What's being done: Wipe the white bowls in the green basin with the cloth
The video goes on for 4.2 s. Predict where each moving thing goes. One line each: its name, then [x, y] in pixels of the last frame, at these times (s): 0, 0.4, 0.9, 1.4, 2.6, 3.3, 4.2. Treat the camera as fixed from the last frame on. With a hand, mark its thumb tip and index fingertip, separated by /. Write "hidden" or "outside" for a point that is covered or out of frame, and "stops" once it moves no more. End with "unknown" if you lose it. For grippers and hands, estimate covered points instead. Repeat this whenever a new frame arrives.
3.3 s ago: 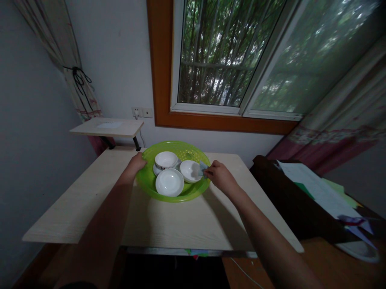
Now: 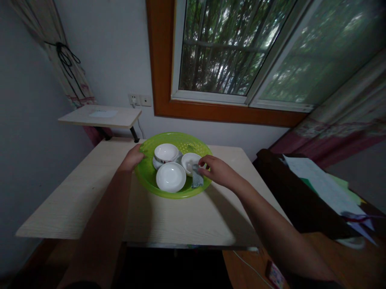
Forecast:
small grey patterned cloth: [197, 176] [196, 173] [193, 166] [203, 170] [196, 181] [201, 160] [183, 187]
white ceramic bowl: [192, 164] [193, 163] [192, 155] [187, 152] stops
right hand: [199, 170]/[198, 168] [200, 176]/[194, 169] [196, 166]/[190, 162] [202, 167]/[202, 165] [197, 179]/[198, 178] [203, 157]/[203, 157] [184, 186]/[185, 188]

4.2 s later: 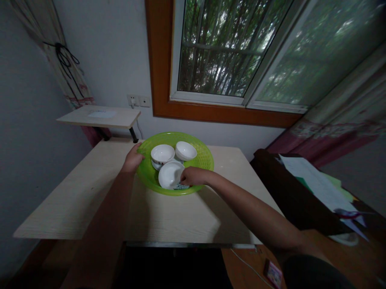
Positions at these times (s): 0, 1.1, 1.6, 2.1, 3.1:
small grey patterned cloth: [182, 186] [195, 183] [181, 188] [206, 174] [206, 173]
white ceramic bowl: [171, 175] [180, 176] [180, 174] [190, 176] [184, 182]
white ceramic bowl: [186, 151] hidden hidden [190, 154] [193, 157]
white plate: [157, 166] hidden hidden [171, 170] [166, 172]
right hand: [183, 185]/[184, 187] [196, 180]/[194, 181] [182, 186]/[180, 189] [206, 171]/[206, 168] [206, 167]/[206, 165]

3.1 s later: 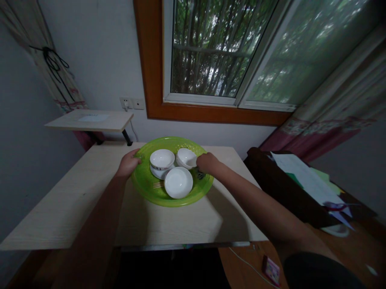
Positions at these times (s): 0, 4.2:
small grey patterned cloth: [201, 173] [196, 183]
right hand: [200, 168]/[200, 166] [198, 180]/[197, 176]

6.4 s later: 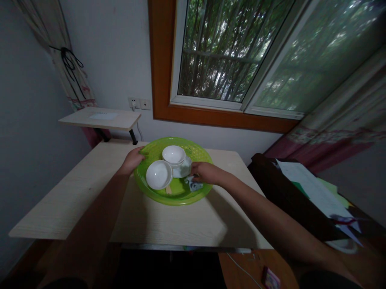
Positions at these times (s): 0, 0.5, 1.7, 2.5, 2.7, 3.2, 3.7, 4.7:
small grey patterned cloth: [194, 184] [196, 162] [197, 172] [197, 157] [198, 157] [195, 190] [201, 168] [191, 191]
right hand: [194, 179]/[192, 179] [198, 158]/[198, 158] [196, 169]/[196, 166] [200, 154]/[200, 154] [200, 155]/[201, 155] [198, 186]/[196, 190] [202, 163]/[203, 163] [195, 189]/[193, 192]

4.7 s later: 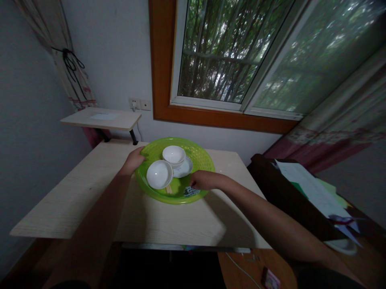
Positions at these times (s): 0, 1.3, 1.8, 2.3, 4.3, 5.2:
small grey patterned cloth: [191, 191] [200, 177] [202, 172] [202, 173] [207, 158] [214, 161]
white ceramic bowl: [174, 164] [178, 165] [183, 165] stops
white ceramic bowl: [159, 175] [159, 171] [160, 164] stops
white ceramic bowl: [174, 155] [177, 155] [183, 156] stops
wooden chopsticks: [168, 189] [165, 185] [162, 176] stops
left hand: [146, 160]/[149, 149] [149, 175]/[136, 158] [143, 163]/[145, 150] [146, 159]/[149, 149] unknown
right hand: [195, 189]/[193, 192] [201, 173]/[203, 172] [204, 166]/[204, 166] [202, 166]/[202, 165] [210, 157]/[209, 157] [216, 160]/[215, 162]

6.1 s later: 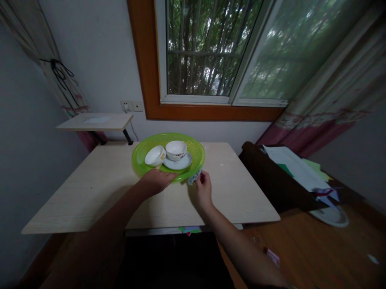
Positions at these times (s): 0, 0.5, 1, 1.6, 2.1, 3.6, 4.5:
small grey patterned cloth: [194, 177] [202, 164] [195, 173] [185, 173] [200, 157] [201, 156] [195, 166]
white ceramic bowl: [155, 156] [155, 155] [155, 154] [156, 149] hidden [157, 148] [159, 145]
wooden chopsticks: [160, 164] [160, 162] [160, 161] [160, 155] hidden [158, 157] [157, 155]
right hand: [195, 175]/[197, 172] [201, 164]/[202, 160] [197, 169]/[198, 166] [189, 169]/[190, 167] [198, 155]/[197, 153] [198, 154]/[198, 152] [195, 162]/[195, 159]

